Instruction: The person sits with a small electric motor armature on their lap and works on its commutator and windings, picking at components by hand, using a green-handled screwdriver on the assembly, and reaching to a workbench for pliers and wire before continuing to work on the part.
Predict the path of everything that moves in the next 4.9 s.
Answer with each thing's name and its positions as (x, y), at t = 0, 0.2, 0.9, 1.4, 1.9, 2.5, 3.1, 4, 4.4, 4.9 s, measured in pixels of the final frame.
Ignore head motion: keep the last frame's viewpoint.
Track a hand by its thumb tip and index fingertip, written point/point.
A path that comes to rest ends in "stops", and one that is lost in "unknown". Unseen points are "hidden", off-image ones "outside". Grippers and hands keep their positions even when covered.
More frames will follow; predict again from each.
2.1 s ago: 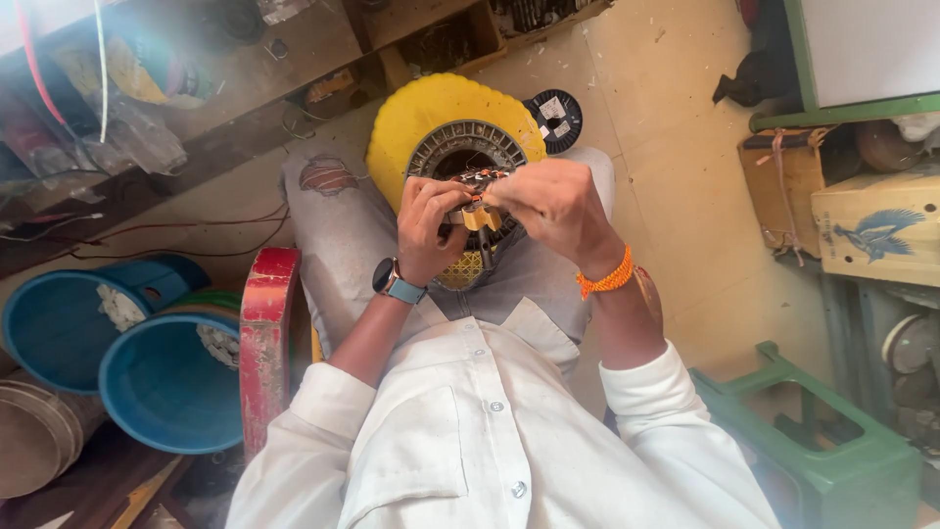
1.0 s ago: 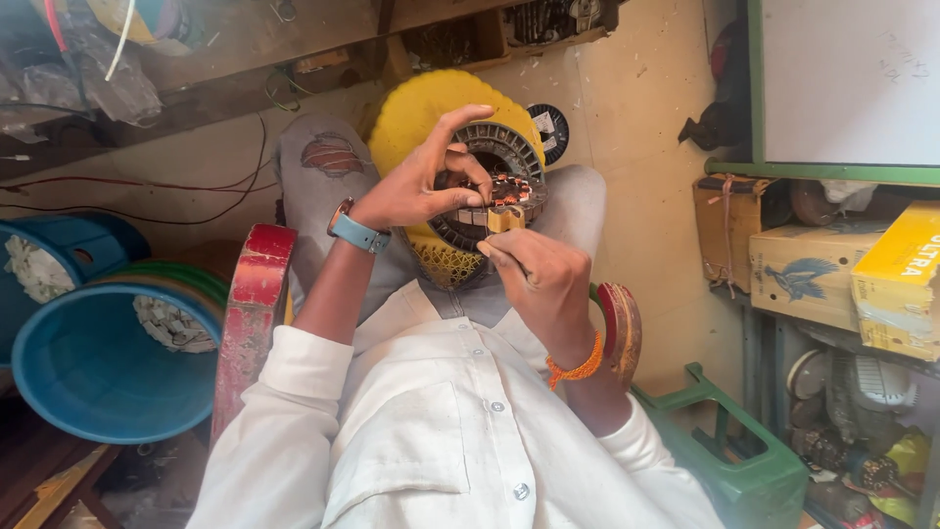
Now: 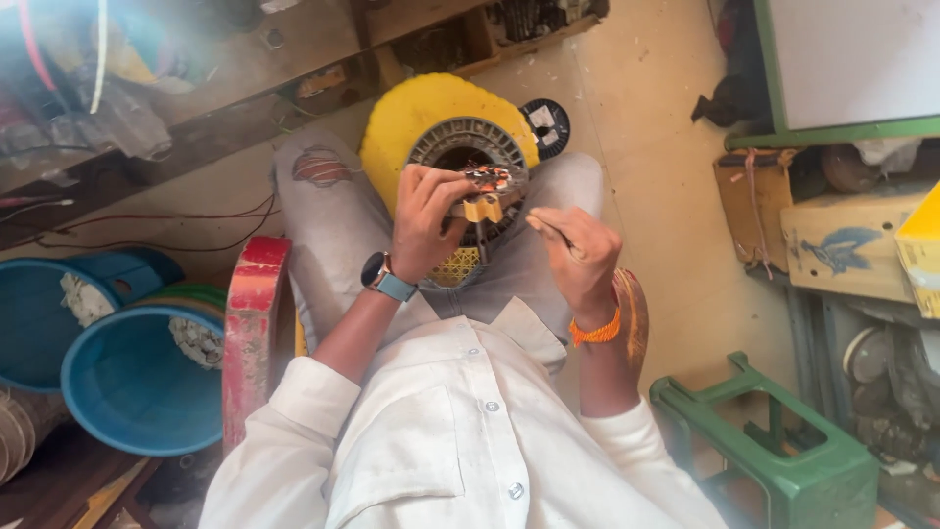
thin dark wire-guiding tool: (554, 231) (526, 209) (520, 154) (500, 133) (498, 222) (527, 264) (520, 202) (493, 201) (516, 250) (539, 252)
left hand: (458, 212)/(471, 185) (458, 208)/(469, 182) (472, 214)/(476, 189) (474, 174)/(452, 139) (473, 183)/(477, 128) (487, 231)/(479, 176) (459, 206)/(473, 181) (474, 183)/(450, 105) (470, 188)/(473, 120) (477, 213)/(487, 165)
right hand: (535, 218)/(538, 213) (507, 196)/(512, 186) (496, 153)/(502, 141) (479, 129)/(485, 122) (470, 214)/(485, 213) (506, 258)/(509, 264) (497, 195)/(502, 185) (472, 194)/(487, 195) (493, 240)/(503, 242) (519, 240)/(524, 244)

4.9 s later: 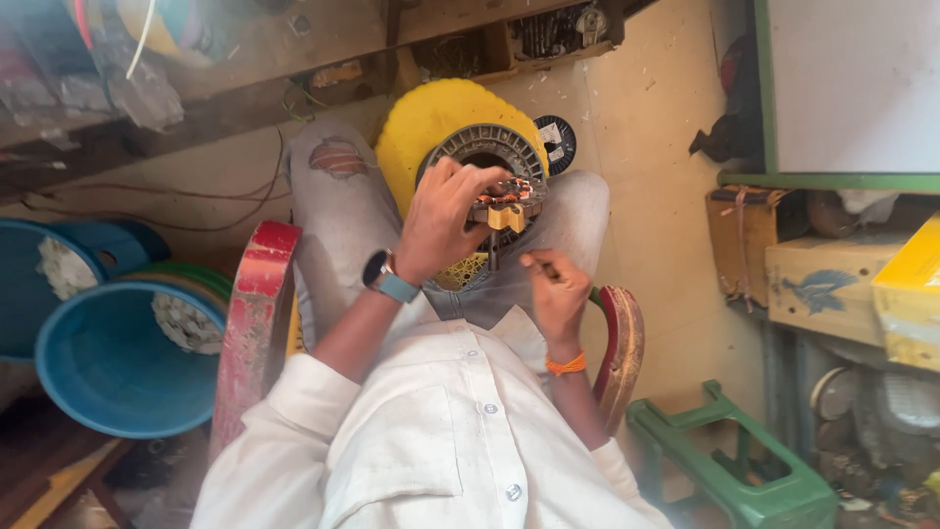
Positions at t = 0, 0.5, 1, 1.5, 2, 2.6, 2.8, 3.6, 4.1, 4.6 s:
thin dark wire-guiding tool: (542, 267) (535, 213) (510, 153) (511, 230) (522, 269) (572, 237) (541, 214) (489, 143) (528, 259) (525, 271)
left hand: (488, 223)/(505, 177) (468, 220)/(484, 199) (474, 177)/(452, 133) (484, 195)/(477, 121) (495, 227)/(509, 130) (479, 210)/(489, 191) (478, 212)/(489, 192) (489, 180)/(473, 131) (489, 202)/(489, 135) (489, 222)/(500, 188)
right hand: (524, 253)/(528, 258) (517, 207)/(524, 198) (490, 145)/(492, 140) (492, 221)/(504, 223) (501, 258)/(505, 264) (551, 226)/(558, 221) (524, 206)/(534, 203) (466, 140)/(483, 138) (510, 250)/(518, 251) (500, 261)/(504, 264)

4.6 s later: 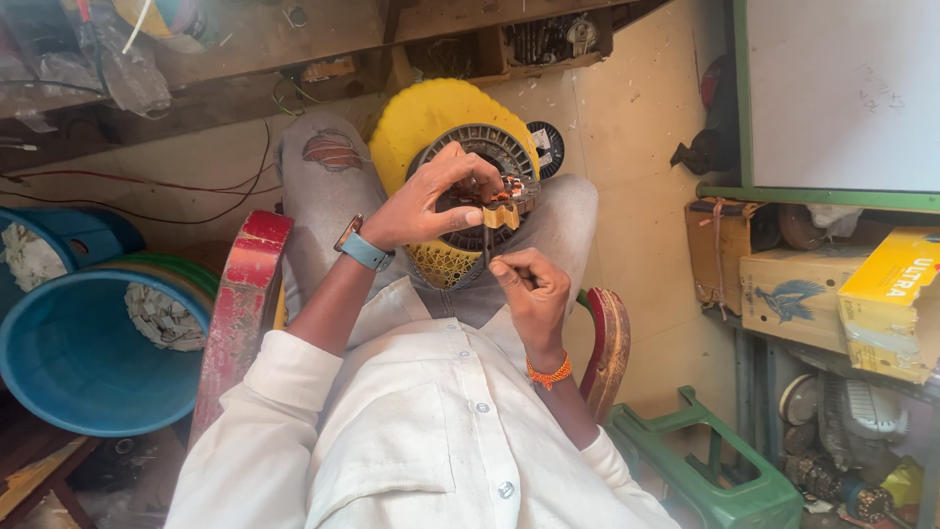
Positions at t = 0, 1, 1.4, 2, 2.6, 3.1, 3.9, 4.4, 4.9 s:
small motor armature with copper windings: (499, 198) (500, 202) (495, 199) (498, 199) (494, 196) (492, 195) (498, 199) (497, 197) (484, 179)
thin dark wire-guiding tool: (517, 273) (521, 183) (497, 152) (517, 255) (550, 268) (527, 194) (501, 143) (517, 229) (479, 239)
left hand: (488, 222)/(497, 190) (481, 209)/(495, 194) (472, 178)/(448, 131) (479, 201)/(486, 129) (473, 218)/(491, 185) (467, 209)/(484, 187) (489, 177)/(469, 115) (488, 183)/(499, 152) (468, 199)/(477, 163)
right hand: (493, 263)/(497, 266) (498, 174)/(504, 168) (469, 147)/(480, 141) (496, 241)/(506, 243) (527, 254)/(536, 251) (507, 182)/(510, 175) (471, 136)/(477, 130) (492, 224)/(503, 218) (461, 227)/(462, 218)

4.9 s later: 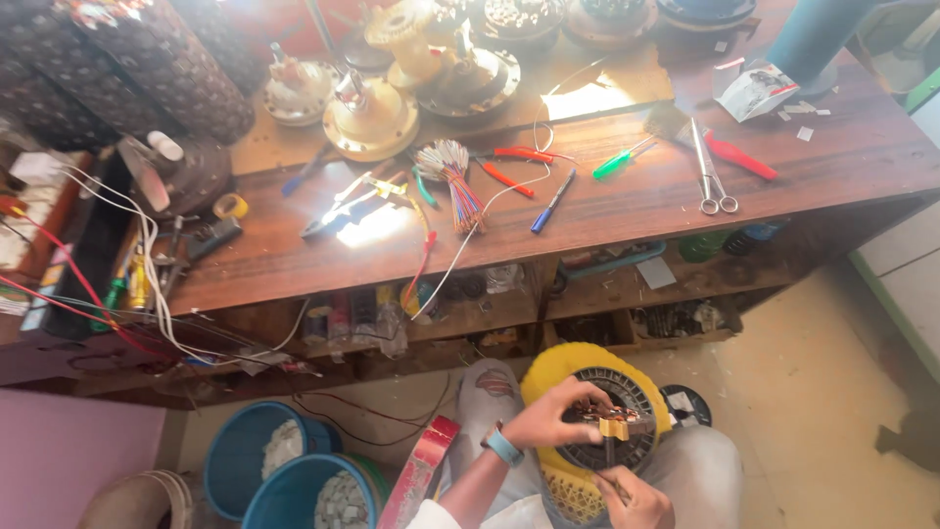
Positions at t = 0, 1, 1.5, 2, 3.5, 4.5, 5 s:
thin dark wire-guiding tool: (615, 488) (643, 417) (633, 388) (618, 382) (672, 471) (635, 407) (617, 375)
left hand: (598, 436)/(606, 406) (602, 430)/(619, 407) (610, 438)/(616, 402) (618, 393)/(595, 338) (604, 426)/(614, 402) (612, 432)/(621, 404) (625, 389)/(605, 332)
right hand: (597, 472)/(598, 463) (625, 410)/(639, 410) (605, 379)/(616, 373) (588, 372)/(612, 369) (659, 458)/(655, 444) (603, 372)/(602, 367) (602, 369)/(602, 361)

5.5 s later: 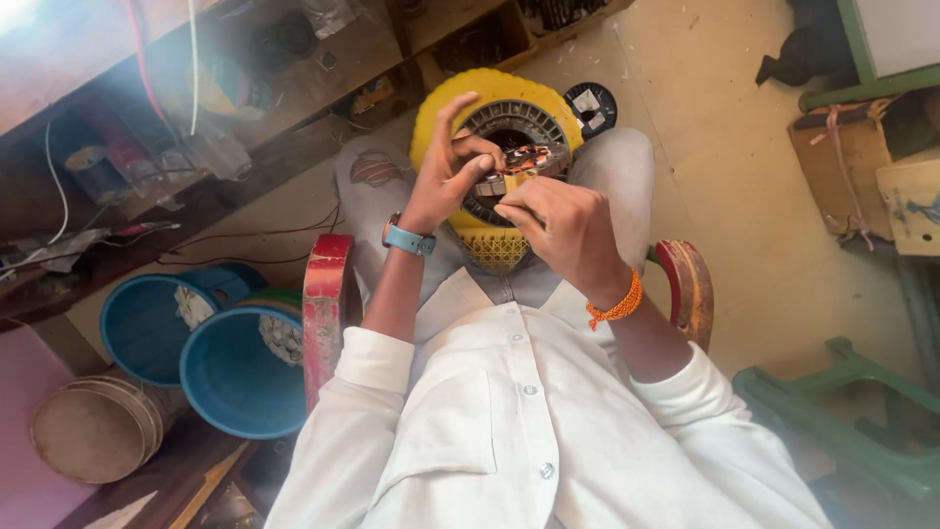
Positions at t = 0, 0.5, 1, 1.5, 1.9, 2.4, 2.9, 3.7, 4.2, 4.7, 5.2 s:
small motor armature with copper windings: (514, 168) (522, 165) (521, 171) (524, 174) (526, 171) (529, 166) stops
thin dark wire-guiding tool: (523, 213) (551, 233) (577, 196) (529, 123) (517, 109) (534, 206) (557, 240) (560, 171) (551, 136) (529, 114) (537, 191)
left hand: (502, 151)/(482, 78) (500, 174)/(507, 133) (504, 189)/(507, 164) (511, 191)/(512, 163) (502, 143)/(469, 116) (511, 159)/(498, 110) (518, 205)/(510, 159) (508, 190)/(515, 163) (513, 185)/(520, 163) (490, 145)/(449, 91) (517, 164)/(518, 117)
right hand: (499, 205)/(511, 202) (536, 226)/(541, 226) (564, 192)/(571, 190) (499, 126)/(515, 116) (487, 113)/(501, 103) (514, 205)/(533, 204) (543, 232)/(548, 232) (538, 164)/(542, 156) (535, 138)/(539, 132) (503, 117)/(515, 111) (519, 187)/(526, 182)

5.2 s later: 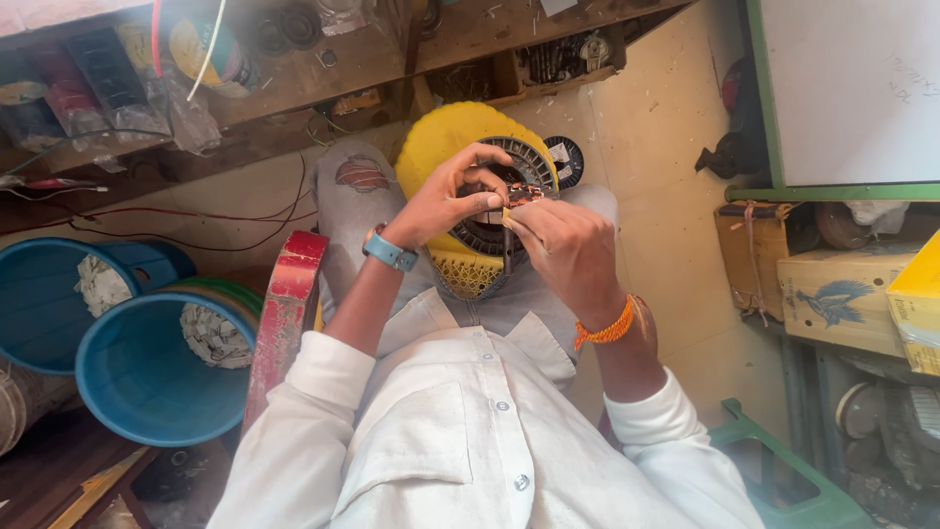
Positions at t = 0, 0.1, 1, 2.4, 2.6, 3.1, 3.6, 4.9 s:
thin dark wire-guiding tool: (524, 228) (528, 236) (557, 273) (518, 187) (527, 234) (511, 279) (581, 255) (536, 144)
left hand: (506, 199)/(513, 157) (505, 198)/(514, 162) (493, 222)/(508, 196) (501, 181)/(485, 128) (501, 188)/(500, 145) (499, 216)/(499, 172) (487, 218)/(503, 195) (495, 218)/(500, 195)
right hand: (508, 221)/(516, 218) (511, 232)/(521, 226) (541, 263)/(544, 258) (498, 180)/(512, 180) (509, 228)/(523, 230) (501, 271)/(504, 271) (561, 245)/(566, 239) (514, 139)/(516, 129)

